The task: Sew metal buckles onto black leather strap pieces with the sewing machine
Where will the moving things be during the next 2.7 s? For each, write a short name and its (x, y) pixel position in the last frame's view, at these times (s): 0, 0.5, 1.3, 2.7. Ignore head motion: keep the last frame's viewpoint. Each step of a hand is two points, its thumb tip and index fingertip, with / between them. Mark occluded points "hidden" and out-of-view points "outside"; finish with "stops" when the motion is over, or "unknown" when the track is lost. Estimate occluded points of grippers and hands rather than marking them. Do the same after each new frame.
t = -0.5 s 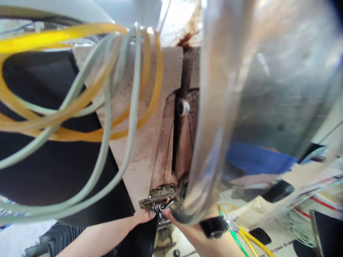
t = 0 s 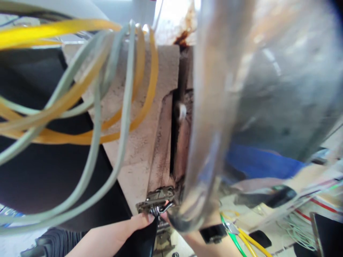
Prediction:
right hand: (155, 210)/(156, 211) (169, 209)/(171, 228) outside outside

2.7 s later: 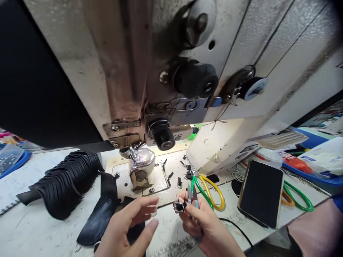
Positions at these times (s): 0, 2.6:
blue-handled thread snips: (194, 201) (175, 221)
metal buckle with black loop: (180, 206) (147, 223)
left hand: (157, 221)/(161, 202) (144, 221)/(146, 231)
right hand: (181, 197)/(180, 201) (146, 221)/(151, 224)

